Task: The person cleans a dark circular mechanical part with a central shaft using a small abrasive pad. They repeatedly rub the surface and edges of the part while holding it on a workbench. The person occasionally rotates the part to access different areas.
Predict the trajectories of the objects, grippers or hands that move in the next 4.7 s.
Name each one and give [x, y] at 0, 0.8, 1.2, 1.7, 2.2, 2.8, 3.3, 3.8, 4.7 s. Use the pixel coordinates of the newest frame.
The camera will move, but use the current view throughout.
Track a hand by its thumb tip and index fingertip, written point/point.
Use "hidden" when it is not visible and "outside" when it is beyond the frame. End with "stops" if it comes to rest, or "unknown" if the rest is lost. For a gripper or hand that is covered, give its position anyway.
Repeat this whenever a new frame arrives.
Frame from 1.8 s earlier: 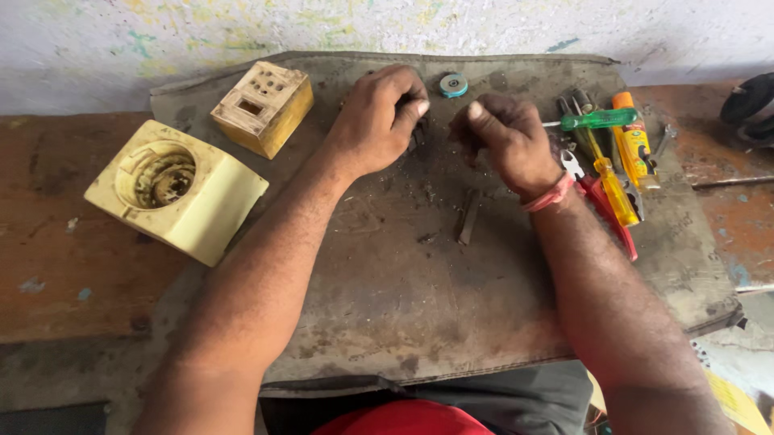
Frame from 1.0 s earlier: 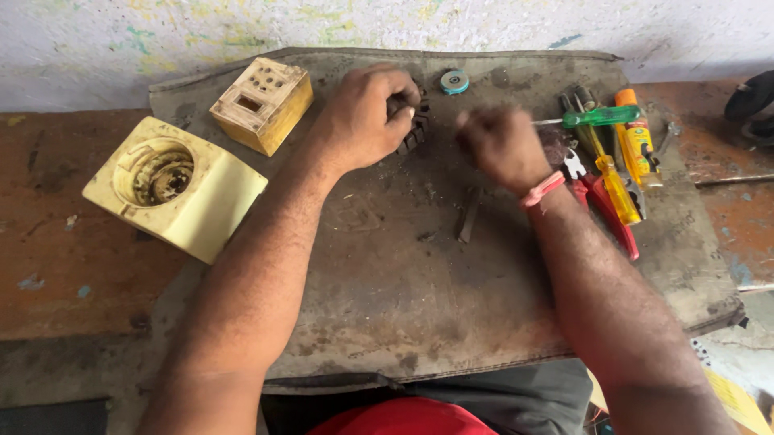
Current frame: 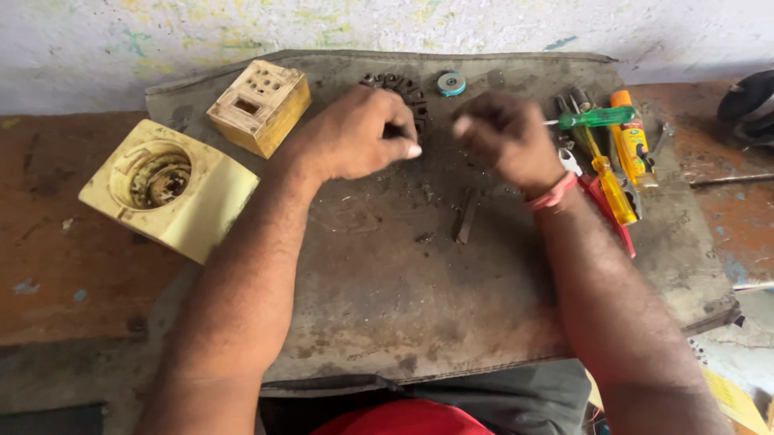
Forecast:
dark round slotted motor stator with shaft: [389, 111] [382, 111] [383, 112] [383, 113] [393, 114] [401, 120] [401, 104] [413, 99] [417, 106]
left hand: [416, 152]/[409, 145] [435, 165]/[446, 117] [421, 151]/[447, 115] [420, 160]/[438, 98] [412, 136]/[409, 97] [413, 153]/[412, 114] [407, 122]/[416, 80] [423, 112]/[425, 73] [428, 121]/[423, 84]
right hand: [460, 127]/[460, 122] [467, 116]/[459, 142] [480, 108]/[476, 139] [488, 94]/[483, 120] [437, 149]/[443, 114] [437, 132]/[444, 131] [444, 131]/[448, 129] [452, 126]/[457, 122] [478, 124]/[482, 129]

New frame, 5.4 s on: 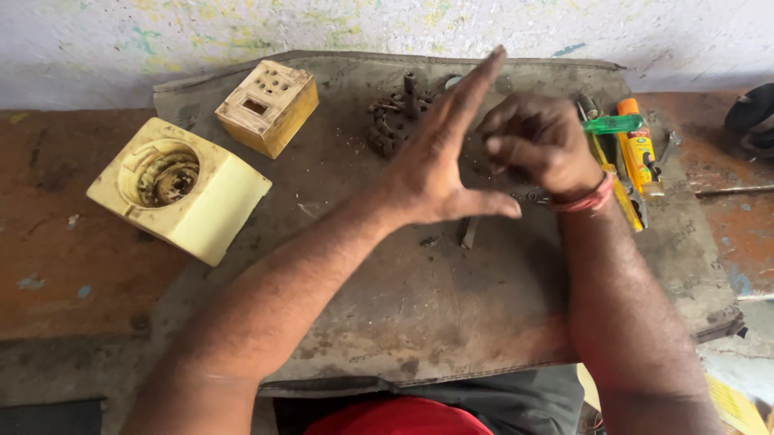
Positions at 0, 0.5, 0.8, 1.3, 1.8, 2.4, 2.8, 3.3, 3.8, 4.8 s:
left hand: [514, 219]/[490, 58] [505, 198]/[522, 120] [501, 140]/[501, 122] [455, 100]/[455, 95] [470, 113]/[467, 104] [516, 182]/[508, 93] [468, 132]/[489, 95] [466, 121]/[467, 111] [507, 180]/[510, 99] [480, 121]/[469, 87]
right hand: [495, 144]/[494, 133] [498, 164]/[475, 130] [512, 166]/[468, 107] [513, 114]/[501, 87] [459, 158]/[467, 103] [519, 90]/[499, 98] [498, 125]/[473, 123] [451, 172]/[454, 92] [518, 107]/[504, 123] [488, 118]/[488, 101]

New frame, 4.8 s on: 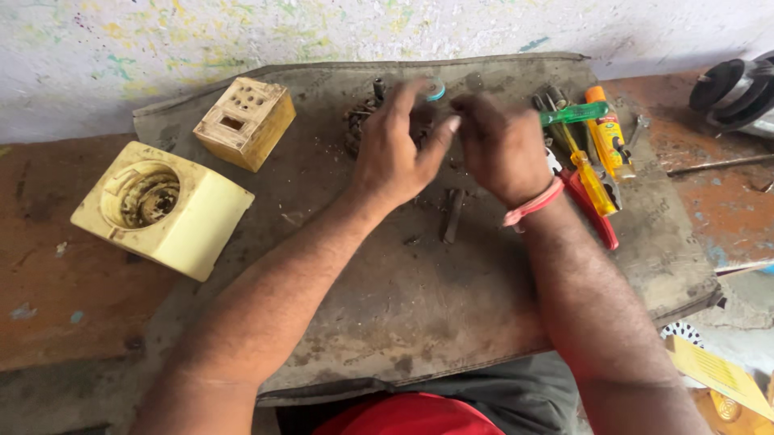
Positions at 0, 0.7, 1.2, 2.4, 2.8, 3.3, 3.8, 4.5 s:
reddish-brown ball of copper wire: hidden [510, 149] [500, 136] [469, 125] [462, 127] [456, 142] [495, 129] [487, 138]
left hand: [448, 119]/[434, 88] [445, 124]/[463, 89] [451, 136]/[473, 89] [481, 169]/[439, 64] [480, 155]/[468, 85] [480, 177]/[445, 56] [492, 197]/[485, 101] [491, 170]/[518, 106]
right hand: [456, 116]/[454, 100] [501, 180]/[504, 128] [484, 157]/[490, 121] [450, 143]/[484, 85] [439, 144]/[481, 80] [443, 151]/[455, 108] [478, 125]/[482, 105] [486, 126]/[469, 114]

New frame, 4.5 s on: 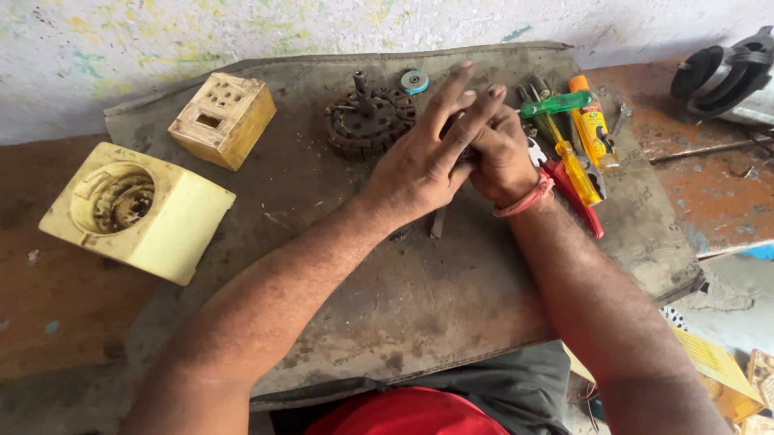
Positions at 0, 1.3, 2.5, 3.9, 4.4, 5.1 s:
reddish-brown ball of copper wire: [466, 130] [496, 151] stops
left hand: [474, 163]/[497, 97] [376, 103]/[354, 88] [373, 102]/[347, 89] [360, 78]/[341, 68] [358, 82]/[341, 76] [356, 81]/[342, 77]
right hand: [467, 119]/[450, 107] [453, 149]/[459, 106] [437, 148]/[448, 161] [422, 157]/[424, 142] [437, 132]/[444, 132] [405, 171]/[417, 172]

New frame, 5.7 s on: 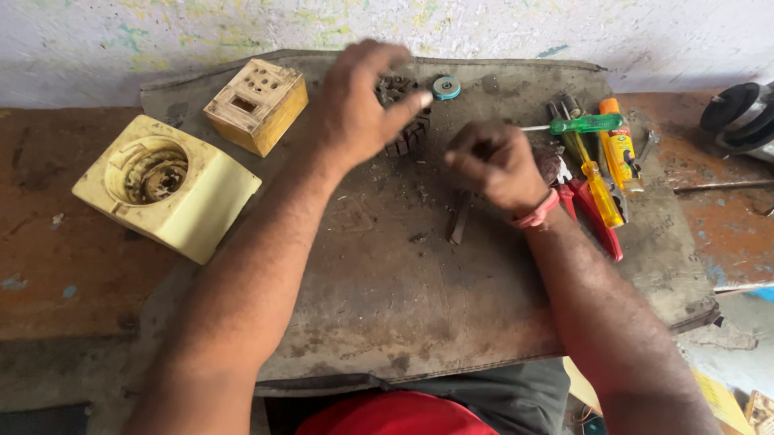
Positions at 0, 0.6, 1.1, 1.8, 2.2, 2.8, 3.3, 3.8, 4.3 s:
left hand: [425, 100]/[410, 62] [418, 121]/[422, 96] [421, 120]/[424, 95] [405, 116]/[423, 93] [405, 113]/[421, 95] [410, 113]/[425, 92] [407, 114]/[426, 96] [406, 113]/[426, 91] [433, 135]/[433, 131]
right hand: [448, 156]/[456, 162] [434, 172]/[435, 161] [415, 155]/[424, 146] [463, 133]/[461, 147] [448, 154]/[455, 142] [454, 135]/[464, 133] [443, 166]/[459, 160] [471, 127]/[479, 131] [620, 82]/[588, 96]

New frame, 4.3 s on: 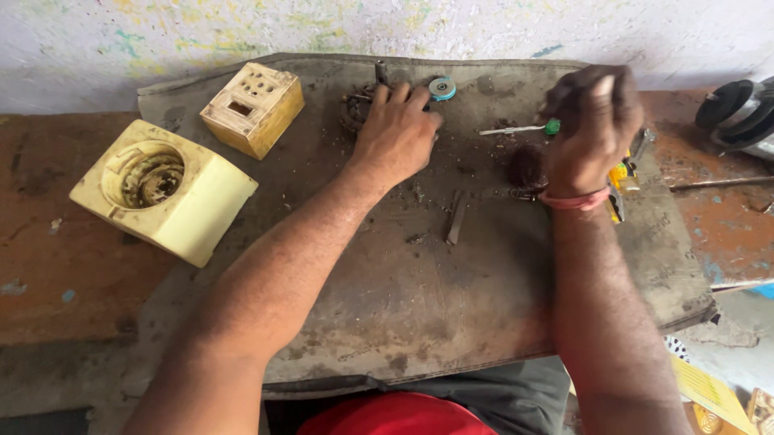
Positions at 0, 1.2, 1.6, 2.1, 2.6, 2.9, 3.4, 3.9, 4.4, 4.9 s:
left hand: [428, 134]/[428, 130] [429, 152]/[436, 100] [421, 153]/[413, 147] [440, 171]/[437, 163] [404, 156]/[429, 127] [425, 154]/[422, 134] [424, 153]/[428, 120] [379, 68]/[374, 58] [390, 104]/[371, 85] [396, 104]/[364, 94]
right hand: [608, 78]/[578, 92] [478, 121]/[470, 123] [472, 129]/[472, 128] [430, 179]/[432, 164] [468, 156]/[466, 177] [552, 86]/[534, 120] [520, 147]/[532, 119] [664, 99]/[677, 72] [438, 144]/[450, 103] [417, 145]/[424, 152]

